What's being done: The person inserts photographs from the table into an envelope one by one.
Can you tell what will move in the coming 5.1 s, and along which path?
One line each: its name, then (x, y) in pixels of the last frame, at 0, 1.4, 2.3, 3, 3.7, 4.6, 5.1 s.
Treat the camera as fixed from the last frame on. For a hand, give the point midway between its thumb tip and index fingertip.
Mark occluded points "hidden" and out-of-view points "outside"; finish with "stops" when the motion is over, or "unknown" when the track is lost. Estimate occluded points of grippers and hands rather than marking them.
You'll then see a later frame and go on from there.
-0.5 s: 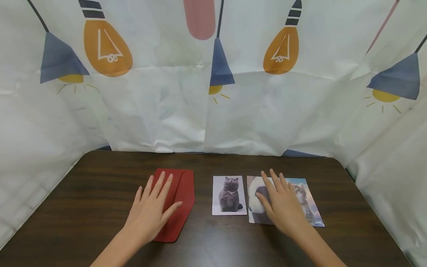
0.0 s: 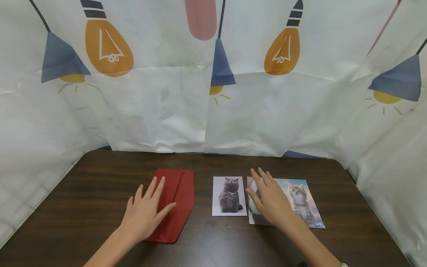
red envelope: (167, 205) (167, 205) (168, 206) (169, 207) (169, 206) (170, 199) (170, 193)
left hand: (162, 193) (164, 208) (160, 208) (159, 206) (159, 204) (161, 198) (160, 193)
right hand: (244, 182) (234, 180) (232, 183) (233, 183) (232, 179) (233, 175) (234, 174)

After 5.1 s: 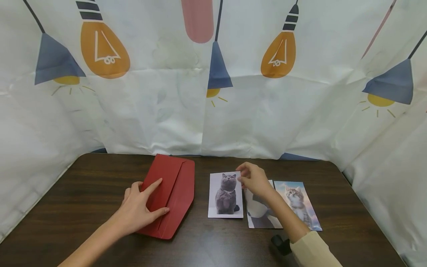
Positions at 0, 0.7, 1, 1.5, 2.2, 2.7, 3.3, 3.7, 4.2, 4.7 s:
red envelope: (166, 196) (166, 186) (168, 185) (170, 182) (176, 180) (183, 180) (190, 179) (194, 179) (198, 178) (201, 181)
left hand: (157, 196) (156, 187) (158, 187) (160, 184) (167, 183) (174, 183) (181, 182) (185, 181) (188, 182) (192, 184)

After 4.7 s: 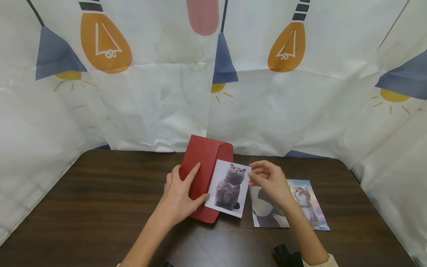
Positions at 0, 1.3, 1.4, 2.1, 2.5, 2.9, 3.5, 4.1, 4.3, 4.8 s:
red envelope: (206, 179) (211, 181) (211, 181) (214, 182) (216, 183) (219, 183) (221, 185) stops
gray cat photo: (229, 188) (226, 193) (226, 193) (225, 196) (224, 197) (224, 198) (225, 199) (224, 199) stops
left hand: (196, 182) (202, 185) (202, 185) (204, 187) (205, 188) (208, 189) (210, 190) stops
right hand: (244, 172) (239, 174) (239, 175) (235, 177) (232, 178) (229, 179) (228, 179) (227, 180) stops

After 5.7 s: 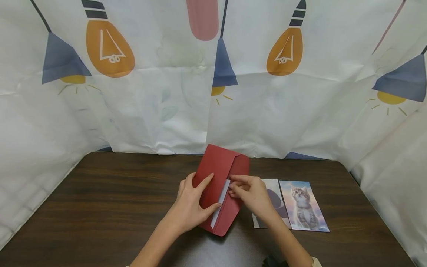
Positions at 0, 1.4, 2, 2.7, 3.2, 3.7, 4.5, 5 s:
red envelope: (219, 189) (212, 190) stops
left hand: (209, 193) (204, 192) (202, 192) stops
right hand: (224, 184) (252, 171) (258, 171) (263, 174) (264, 177) (267, 179) (269, 184) (271, 188)

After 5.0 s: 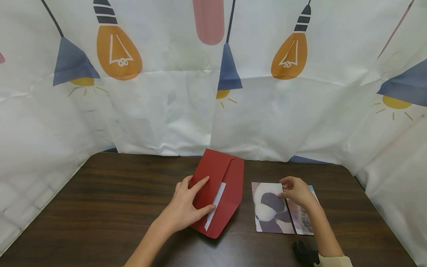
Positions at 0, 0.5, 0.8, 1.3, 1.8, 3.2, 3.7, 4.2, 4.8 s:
red envelope: (214, 192) (214, 192) (214, 193) (215, 193) (214, 191) (209, 184) (208, 182) (210, 181) (211, 180)
gray cat photo: (216, 205) (216, 205) (216, 205) (216, 205) (215, 204) (211, 196) (212, 194) (214, 193) (215, 193)
panda plush photo: (271, 208) (271, 209) (271, 209) (270, 209) (270, 209) (266, 205) (264, 204) stops
left hand: (204, 195) (204, 195) (204, 194) (204, 195) (204, 194) (198, 187) (199, 185) stops
right hand: (275, 191) (275, 192) (275, 189) (276, 188) (277, 187) (275, 182) stops

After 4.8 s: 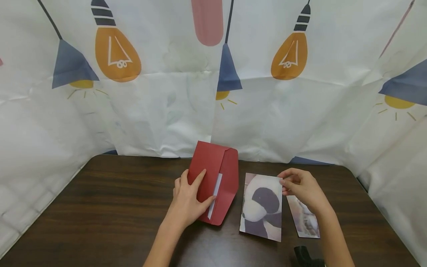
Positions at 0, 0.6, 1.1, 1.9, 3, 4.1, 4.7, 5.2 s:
red envelope: (211, 182) (213, 184) (215, 186) (219, 187) (223, 188) (226, 190) stops
gray cat photo: (216, 195) (217, 196) (218, 198) (222, 200) (225, 203) hidden hidden hidden
panda plush photo: (262, 207) (260, 207) (257, 205) (254, 204) (247, 203) (243, 204) stops
left hand: (202, 186) (204, 188) (205, 190) (209, 191) (213, 193) (217, 195) (218, 195) (220, 196)
right hand: (274, 183) (272, 184) (272, 181) (269, 181) (262, 181) (257, 181) (254, 181) (252, 181)

